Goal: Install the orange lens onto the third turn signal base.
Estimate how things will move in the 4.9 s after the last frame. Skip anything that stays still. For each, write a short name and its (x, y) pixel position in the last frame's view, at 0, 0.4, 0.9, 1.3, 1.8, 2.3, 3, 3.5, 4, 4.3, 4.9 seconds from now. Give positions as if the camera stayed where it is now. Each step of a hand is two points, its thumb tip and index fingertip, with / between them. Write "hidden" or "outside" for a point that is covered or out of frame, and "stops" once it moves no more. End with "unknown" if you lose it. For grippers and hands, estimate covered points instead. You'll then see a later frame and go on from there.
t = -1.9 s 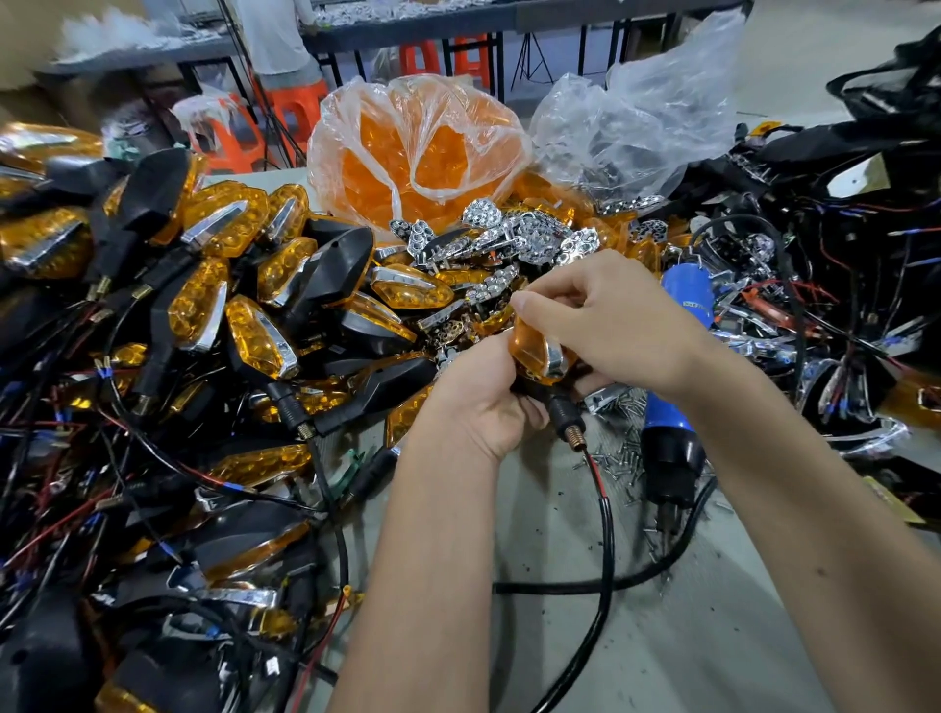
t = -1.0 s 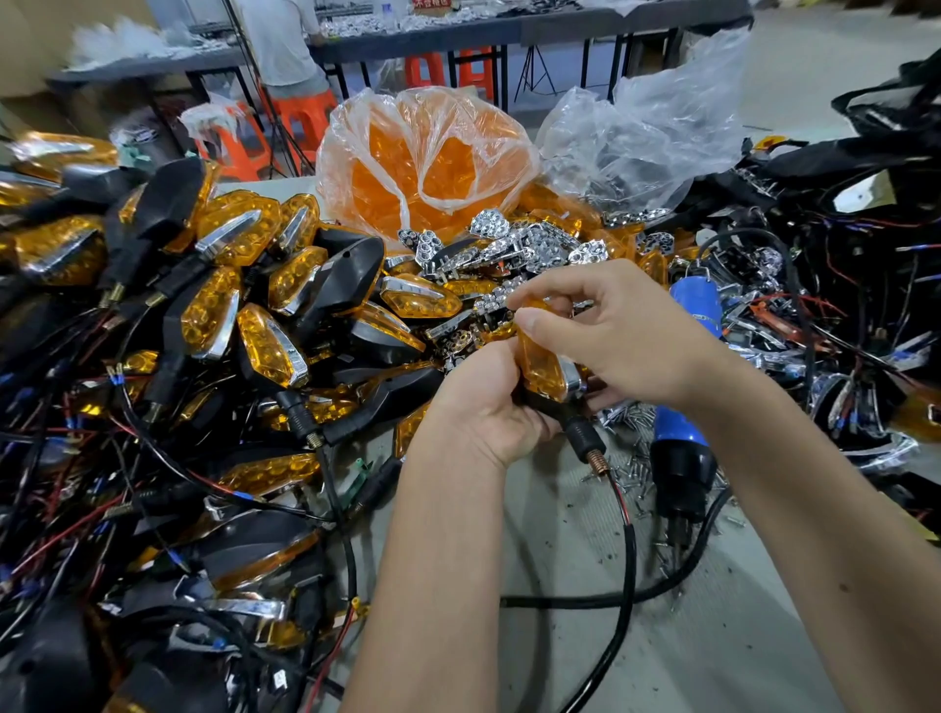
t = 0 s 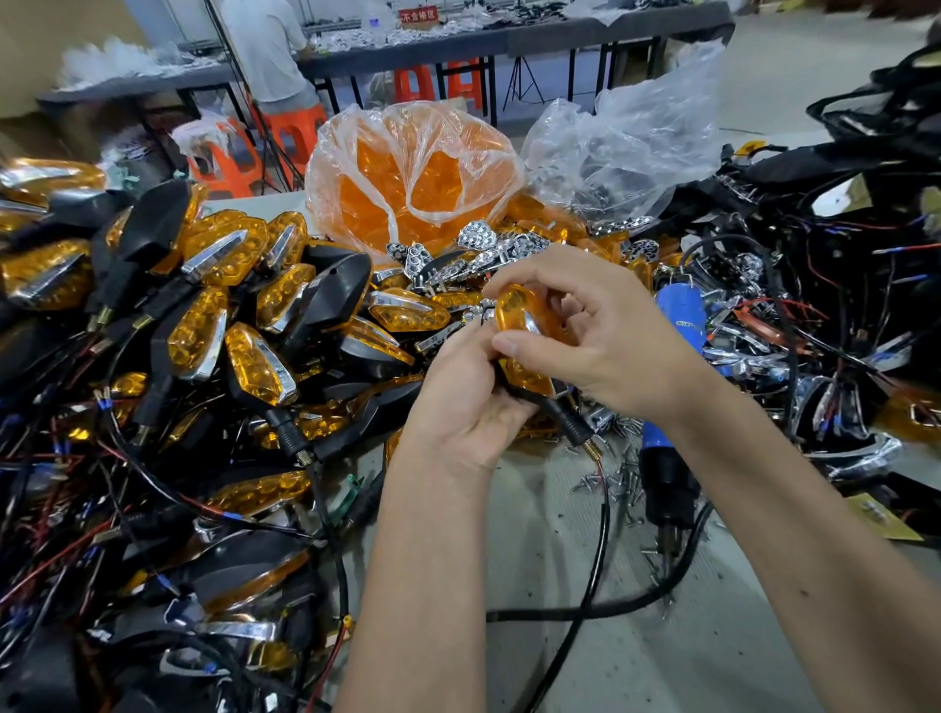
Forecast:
black turn signal base with cable: (550, 400) (512, 366) (515, 367) (498, 359) (534, 265) (509, 257) (533, 320) (537, 328) (532, 324) (526, 324) (523, 319)
orange lens with chrome strip: (525, 335) (498, 318) (505, 324) (492, 328) (518, 292) (490, 292) (518, 287) (535, 290) (530, 287) (537, 285) (543, 243)
left hand: (516, 326)/(543, 312) (504, 299)/(531, 283) (492, 290)/(523, 268) (468, 294)/(521, 274) (481, 282)/(500, 255) (469, 259)/(491, 250) (489, 257)/(499, 282) (508, 287)/(521, 283) (513, 286)/(510, 284) (510, 287)/(510, 289) (514, 303)/(509, 289)
right hand: (501, 335)/(490, 297) (495, 306)/(462, 245) (502, 297)/(462, 242) (500, 321)/(459, 279) (490, 322)/(497, 257) (498, 253)/(488, 234) (532, 256)/(516, 291) (530, 286)/(534, 302) (538, 285)/(531, 300) (529, 287)/(533, 290) (571, 231)/(550, 280)

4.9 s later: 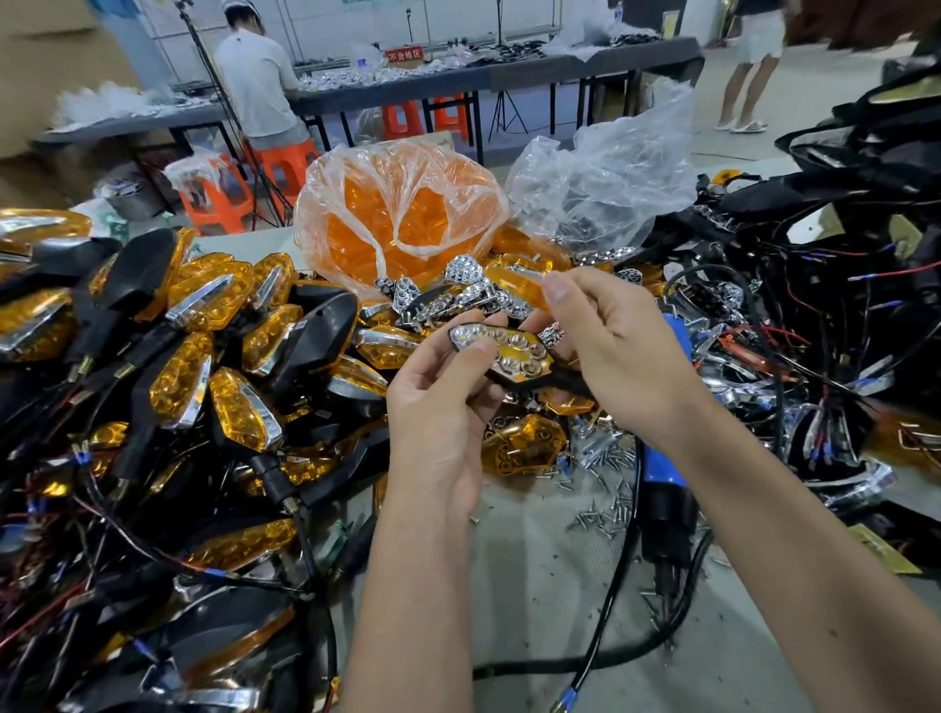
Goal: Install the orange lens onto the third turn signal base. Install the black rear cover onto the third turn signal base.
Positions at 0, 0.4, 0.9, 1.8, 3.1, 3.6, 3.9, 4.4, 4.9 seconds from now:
black turn signal base with cable: (510, 357) (511, 355) (510, 358) (506, 390) (530, 404) (527, 401) (529, 399) (526, 328) (500, 323)
orange lens with chrome strip: (526, 282) (554, 298) (567, 303) (533, 354) (499, 352) (498, 345) (491, 342) (493, 338) (478, 348)
left hand: (501, 341)/(495, 328) (499, 349)/(501, 298) (490, 353)/(494, 306) (487, 361)/(493, 334) (472, 345)/(466, 335) (465, 331)/(465, 330) (456, 333)/(468, 328) (446, 309)/(478, 340) (450, 312)/(450, 329)
right hand: (553, 272)/(535, 317) (547, 306)/(568, 293) (570, 300)/(571, 276) (527, 349)/(537, 370) (510, 335)/(479, 286) (508, 335)/(480, 381) (495, 337)/(492, 370) (484, 370)/(521, 345) (480, 348)/(492, 354)

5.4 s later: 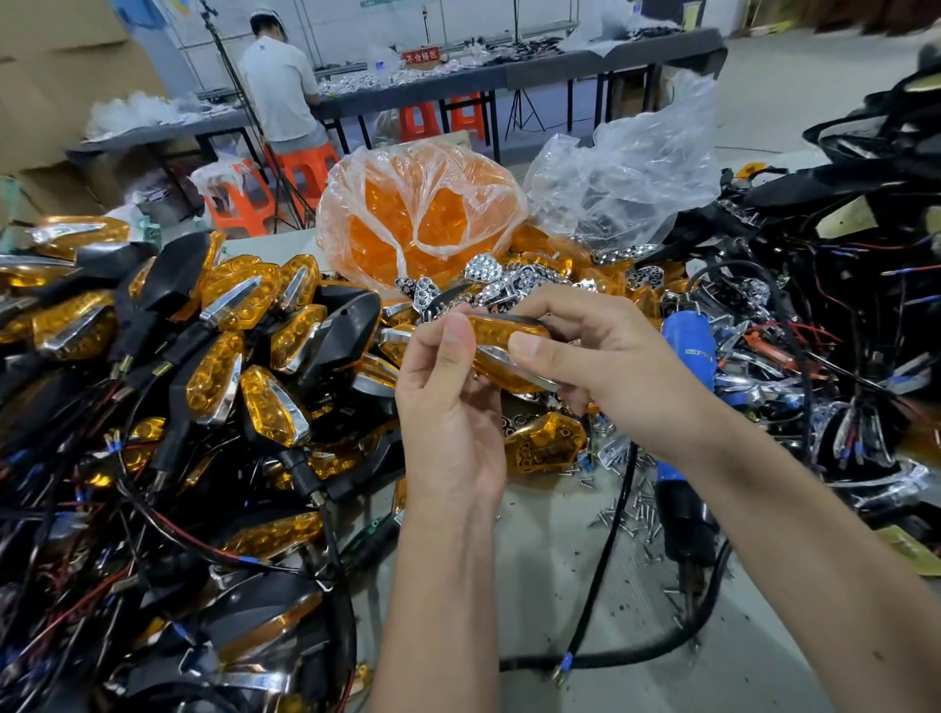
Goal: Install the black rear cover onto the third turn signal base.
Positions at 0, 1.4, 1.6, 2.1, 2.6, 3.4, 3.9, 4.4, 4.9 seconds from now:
black turn signal base with cable: (518, 320) (470, 391) (469, 400) (479, 402) (480, 415) (527, 317) (532, 309) (519, 298) (529, 299)
orange lens with chrome strip: (503, 351) hidden hidden (472, 377) (472, 387) (520, 342) (522, 335) (519, 329) (539, 327)
left hand: (468, 316)/(476, 322) (376, 354)/(452, 362) (380, 355)/(447, 374) (379, 348)/(446, 357) (385, 344)/(447, 375) (514, 340)/(511, 298) (484, 311)/(507, 274) (478, 314)/(484, 267) (504, 323)/(500, 276)
right hand: (510, 342)/(510, 352) (494, 409)/(483, 351) (489, 416)/(483, 369) (491, 427)/(491, 371) (485, 438)/(487, 389) (542, 328)/(542, 295) (526, 347)/(538, 293) (527, 338)/(532, 283) (522, 329)/(526, 280)

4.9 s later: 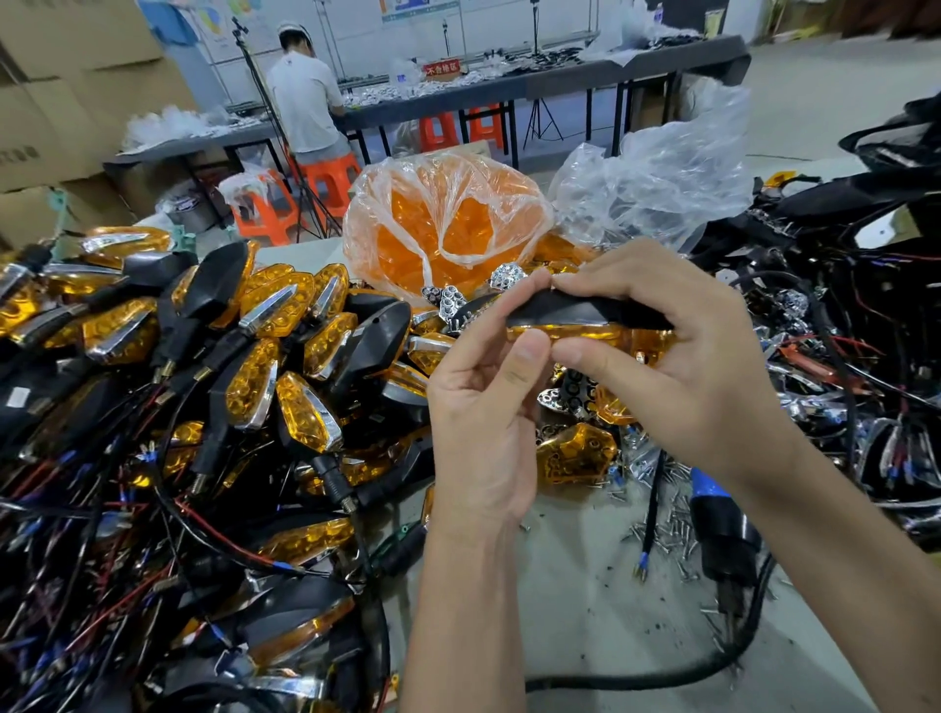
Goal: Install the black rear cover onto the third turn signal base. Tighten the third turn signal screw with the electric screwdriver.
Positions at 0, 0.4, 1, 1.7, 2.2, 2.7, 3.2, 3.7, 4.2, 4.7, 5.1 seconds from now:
black turn signal base with cable: (566, 310) (575, 313) (554, 420) (532, 423) (506, 401) (522, 386) (510, 409) (506, 427) (507, 417) (546, 406) (593, 385)
orange lens with chrome strip: (576, 338) (572, 339) (548, 381) (531, 380) (519, 379) (531, 362) (525, 383) (509, 386) (520, 395) (584, 425) (570, 403)
left hand: (541, 334)/(537, 288) (552, 319)/(540, 301) (436, 332)/(523, 364) (444, 325)/(497, 396) (398, 350)/(478, 370) (432, 340)/(489, 355) (442, 336)/(505, 367) (437, 341)/(524, 362) (431, 343)/(526, 379) (504, 324)/(572, 370) (639, 397)/(619, 377)
right hand: (559, 340)/(563, 291) (567, 333)/(554, 306) (545, 356)/(534, 433) (496, 343)/(552, 423) (517, 433)/(523, 398) (529, 423)/(536, 380) (585, 408)/(635, 452) (634, 521)/(626, 527) (632, 541)/(633, 532) (610, 371)/(615, 368) (608, 343)/(629, 344)

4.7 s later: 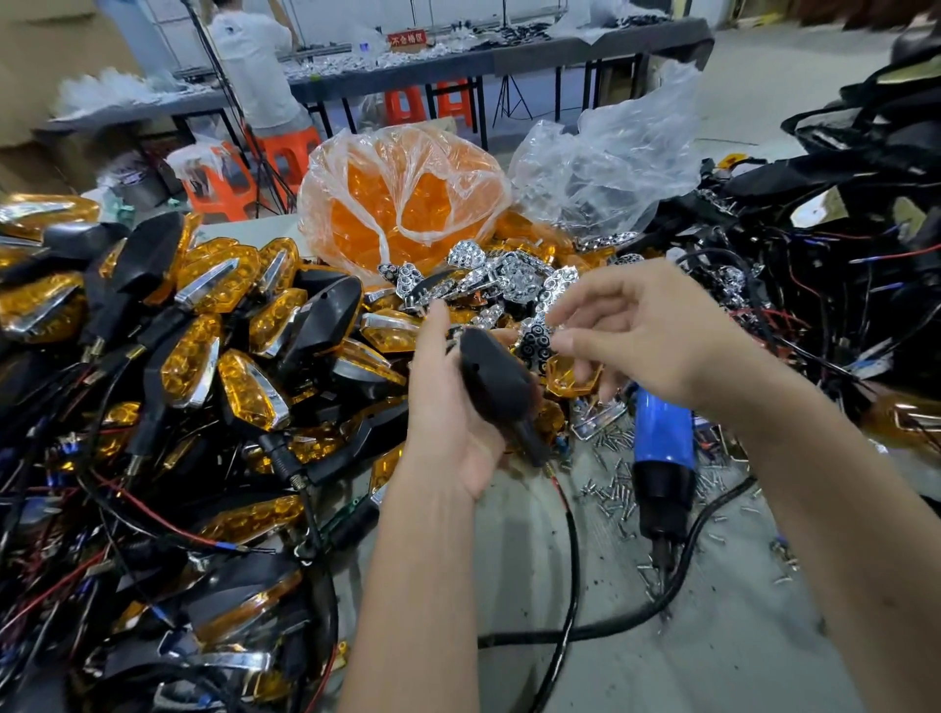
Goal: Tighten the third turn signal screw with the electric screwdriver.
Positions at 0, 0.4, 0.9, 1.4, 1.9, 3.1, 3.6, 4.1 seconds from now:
black turn signal base with cable: (496, 379) (540, 357) (530, 354) (530, 356) (544, 356) (530, 378) (529, 401) (516, 392)
orange lens with chrome strip: (532, 397) (518, 376) (501, 350) (503, 352) (516, 353) hidden hidden hidden
blue electric screwdriver: (665, 429) (665, 429) (665, 429) (665, 429) (665, 429) (681, 313) (735, 290) (731, 276)
small silver screw: hidden (552, 310) (550, 338) (547, 343) hidden hidden hidden hidden
left hand: (452, 298)/(522, 345) (581, 368)/(565, 350) (556, 377)/(550, 344) (562, 374)/(553, 343) (571, 382)/(572, 353) (548, 339)/(540, 352) (556, 365)/(547, 365) (492, 332)/(521, 365)
right hand: (556, 343)/(560, 341) (552, 316)/(571, 316) (559, 347)/(557, 333) (553, 347)/(557, 348) (549, 349)/(566, 355) (659, 266)/(675, 286) (753, 191)/(727, 242) (750, 202)/(735, 227)

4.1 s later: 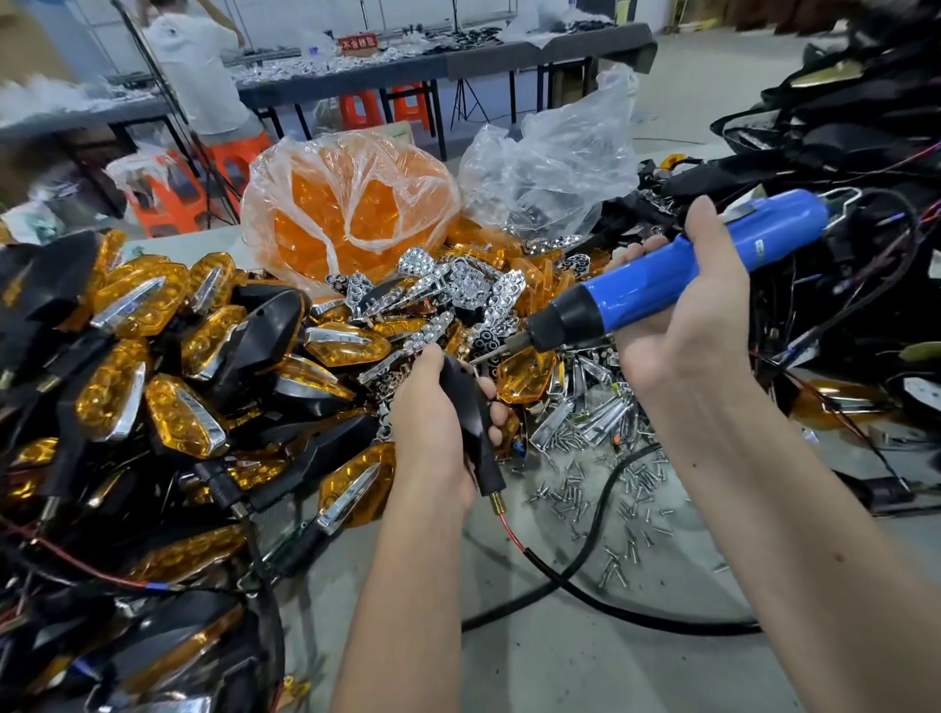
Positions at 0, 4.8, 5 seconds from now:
black turn signal base with cable: (465, 400) (495, 427) (481, 419)
blue electric screwdriver: (665, 275) (694, 262) (711, 228)
left hand: (437, 341)/(468, 372) (462, 347)/(490, 382) (443, 344)/(470, 375)
right hand: (675, 204)/(665, 228) (676, 194)/(667, 226) (698, 134)/(683, 180)

